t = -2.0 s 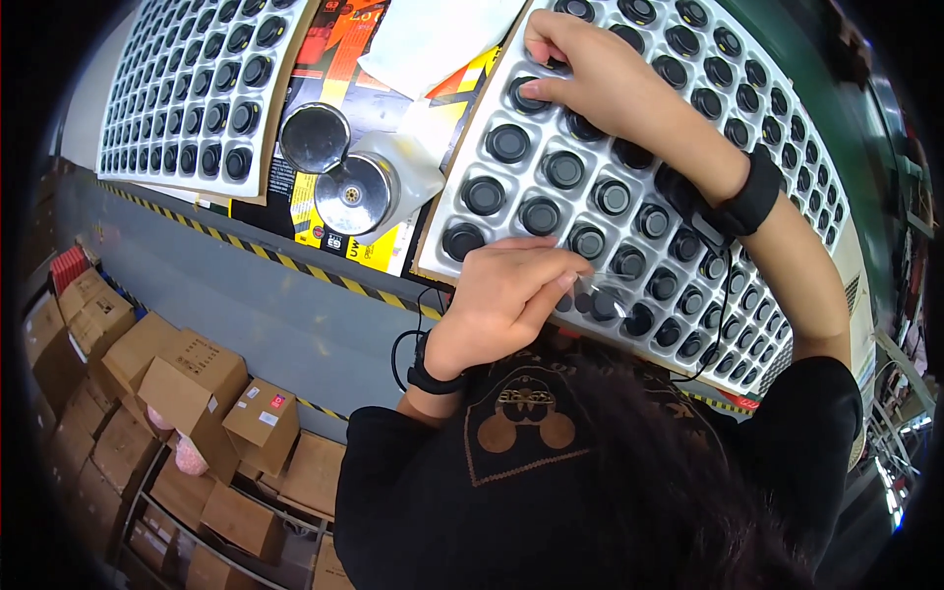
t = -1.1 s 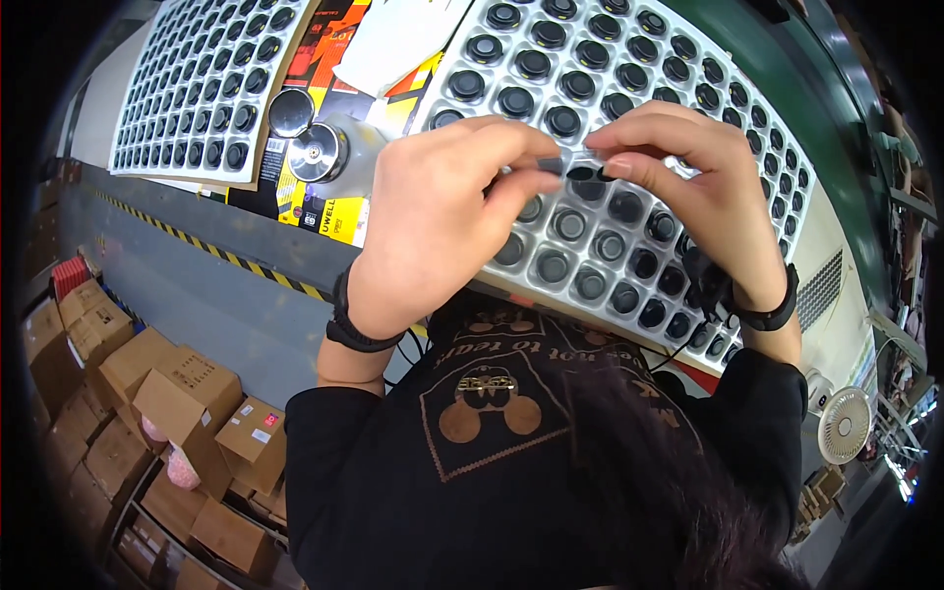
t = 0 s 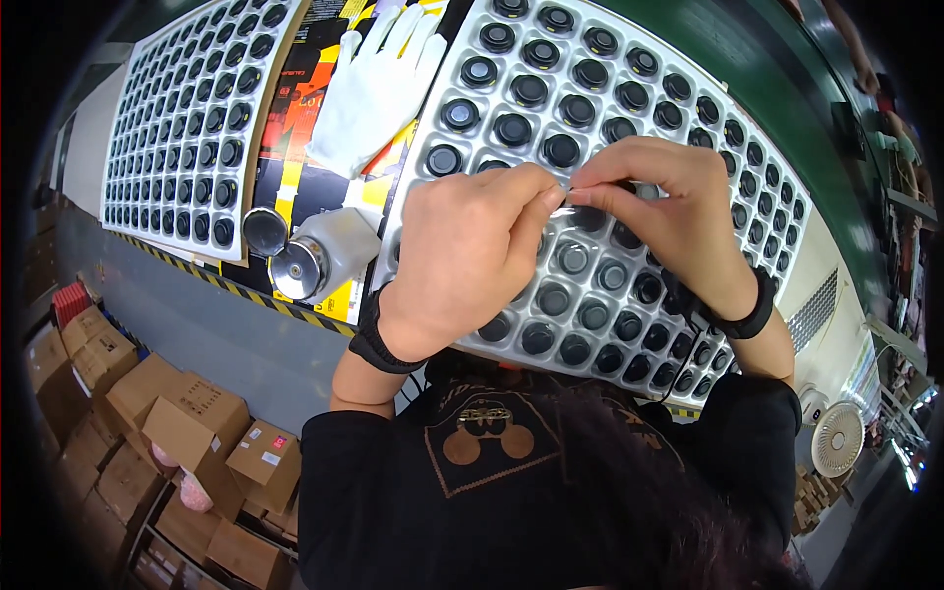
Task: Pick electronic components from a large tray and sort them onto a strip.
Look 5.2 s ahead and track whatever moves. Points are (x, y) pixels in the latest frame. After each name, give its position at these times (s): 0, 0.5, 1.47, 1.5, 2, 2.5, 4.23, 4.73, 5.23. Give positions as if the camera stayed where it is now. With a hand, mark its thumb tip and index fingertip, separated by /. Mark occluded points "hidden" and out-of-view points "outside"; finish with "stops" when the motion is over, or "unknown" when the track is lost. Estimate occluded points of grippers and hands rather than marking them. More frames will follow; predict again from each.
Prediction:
small black round sticker: (578, 196) (592, 191) (673, 72) (670, 69) (658, 67) (655, 69) (604, 51) (605, 43) (605, 43)
left hand: (544, 194)/(538, 197) (543, 203)/(536, 206) (535, 219)/(541, 215) (534, 221)/(540, 215) (532, 220)/(537, 222) (530, 218)/(534, 219) (532, 224)/(530, 218) (527, 218)/(528, 215) (539, 214)/(538, 206)
right hand: (583, 193)/(584, 183) (599, 209)/(575, 154) (681, 71)/(679, 28) (681, 67)/(680, 23) (689, 81)/(684, 9) (667, 79)/(672, 7) (615, 50)/(613, 45) (631, 94)/(617, 79) (615, 216)/(605, 187)

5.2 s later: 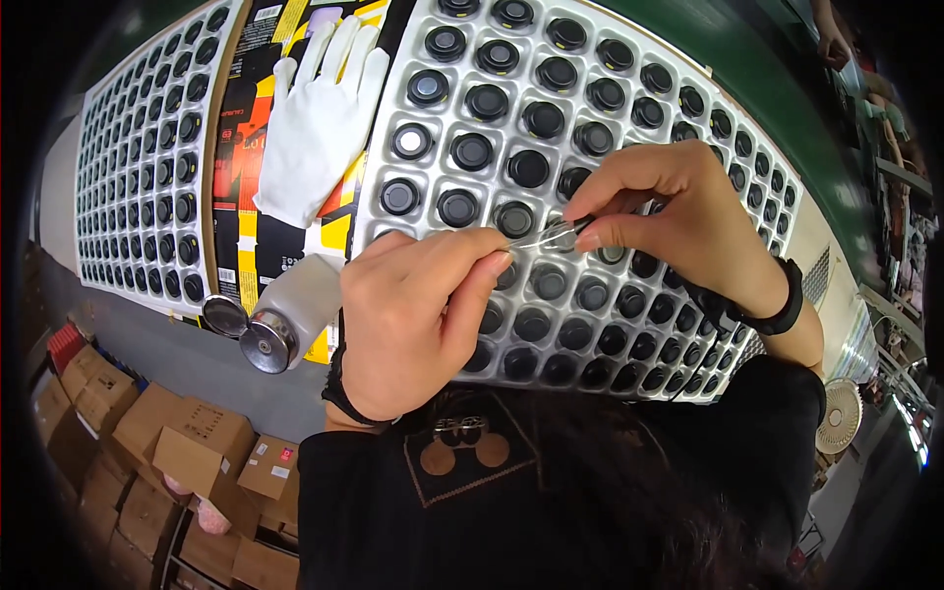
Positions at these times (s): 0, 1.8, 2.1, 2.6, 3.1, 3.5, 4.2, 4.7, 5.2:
clear plastic backing strip: (546, 245) hidden (558, 263) (557, 259) (508, 251) (526, 251) (532, 275) (532, 263) (543, 273)
small black round sticker: (581, 226) (520, 19) (517, 21) (510, 21) hidden hidden hidden hidden hidden
small black round sticker: hidden hidden hidden hidden hidden hidden hidden (509, 290) (535, 72)
right hand: (583, 244)/(570, 212) (531, 14)/(530, 18) (527, 17)/(527, 17) (513, 18)/outside (516, 244)/(467, 191) (588, 246)/(562, 221) (550, 294)/(541, 251) (555, 277)/(561, 255) (564, 77)/(565, 74)

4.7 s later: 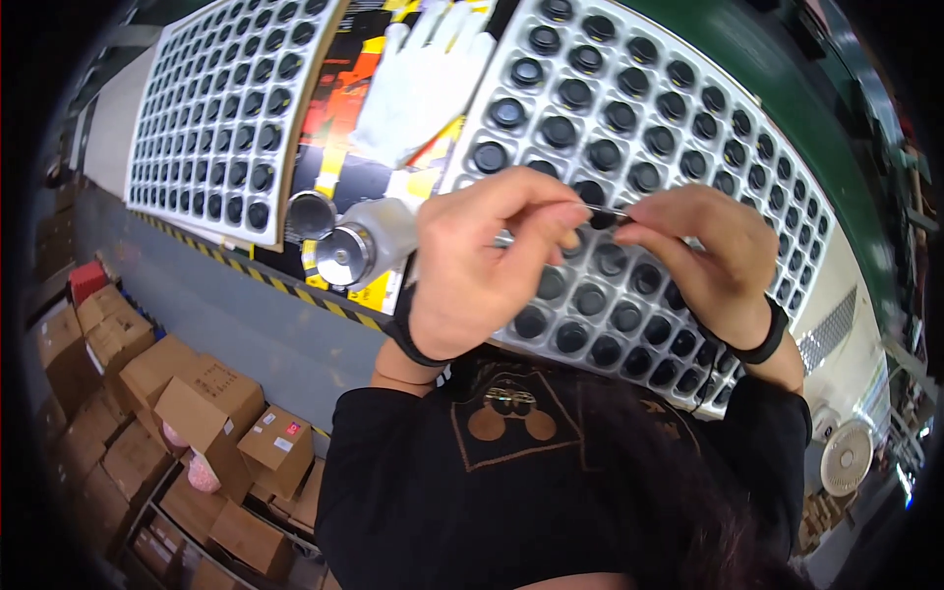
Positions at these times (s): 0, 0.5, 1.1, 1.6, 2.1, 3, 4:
clear plastic backing strip: (611, 220) (619, 230) (626, 242) (624, 241) (625, 240) (624, 241) (568, 215)
small black round sticker: (602, 220) (626, 65) (583, 55) stops
left hand: (571, 208)/(571, 204) (550, 207)/(550, 207) (557, 235)/(550, 223) (558, 236)/(550, 224) (557, 232)/(549, 224) (550, 229)/(549, 219) (547, 196)/(543, 209)
right hand: (626, 240)/(636, 216) (643, 81)/(643, 79) (600, 62)/(598, 60) (596, 63)/(603, 64) (601, 67)/(599, 63) (597, 58)/(613, 42) (585, 236)/(586, 210)

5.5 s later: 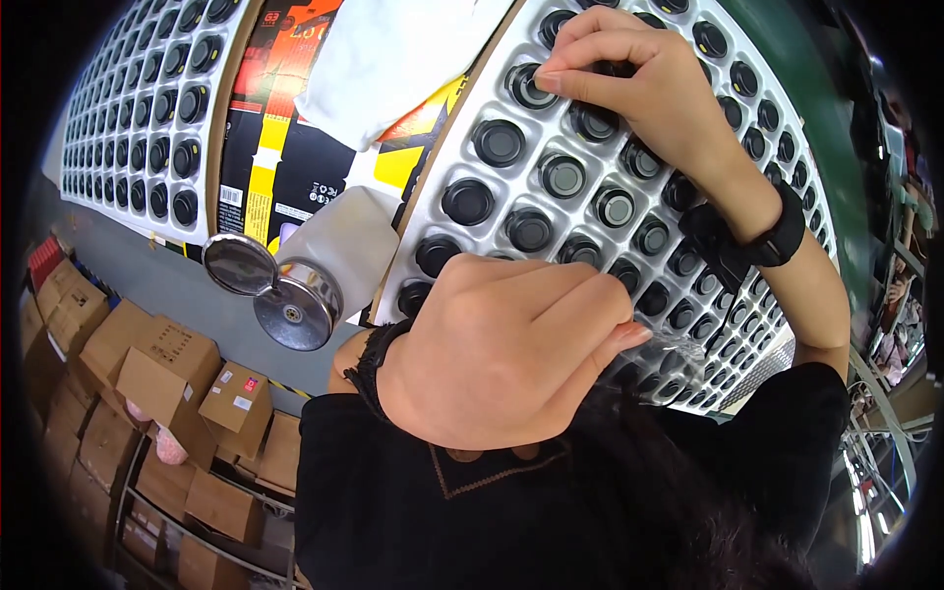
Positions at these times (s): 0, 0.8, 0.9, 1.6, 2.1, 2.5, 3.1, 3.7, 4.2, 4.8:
clear plastic backing strip: hidden (665, 353) (669, 358) (610, 307) (619, 326) (666, 333) (702, 330) (722, 287) (707, 297) (671, 317)
small black round sticker: hidden hidden hidden hidden hidden (693, 353) (729, 327) (732, 286) (722, 292) (648, 122)

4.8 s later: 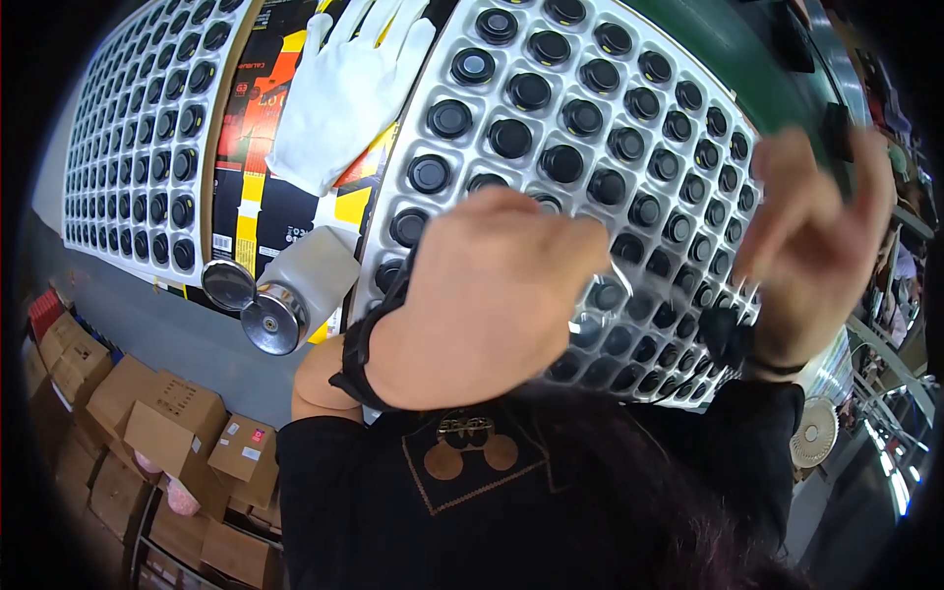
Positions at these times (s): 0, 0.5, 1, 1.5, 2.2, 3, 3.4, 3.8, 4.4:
small black round sticker: (543, 131) (476, 60) (484, 68) (469, 64) (471, 64) (468, 64) (477, 67) stops
left hand: (563, 249)/(571, 244) (560, 340)/(569, 317) (566, 346)/(570, 324) (567, 345)/(572, 322) (566, 342)/(573, 316) (567, 348)/(577, 322) (566, 348)/(575, 322) (561, 350)/(574, 322) (561, 336)/(574, 316)
right hand: (706, 262)/(811, 117) (511, 69)/outside (495, 58)/outside (494, 63)/outside (506, 72)/outside (492, 62)/outside (483, 57)/(466, 6) (480, 64)/(461, 3) (476, 54)/outside

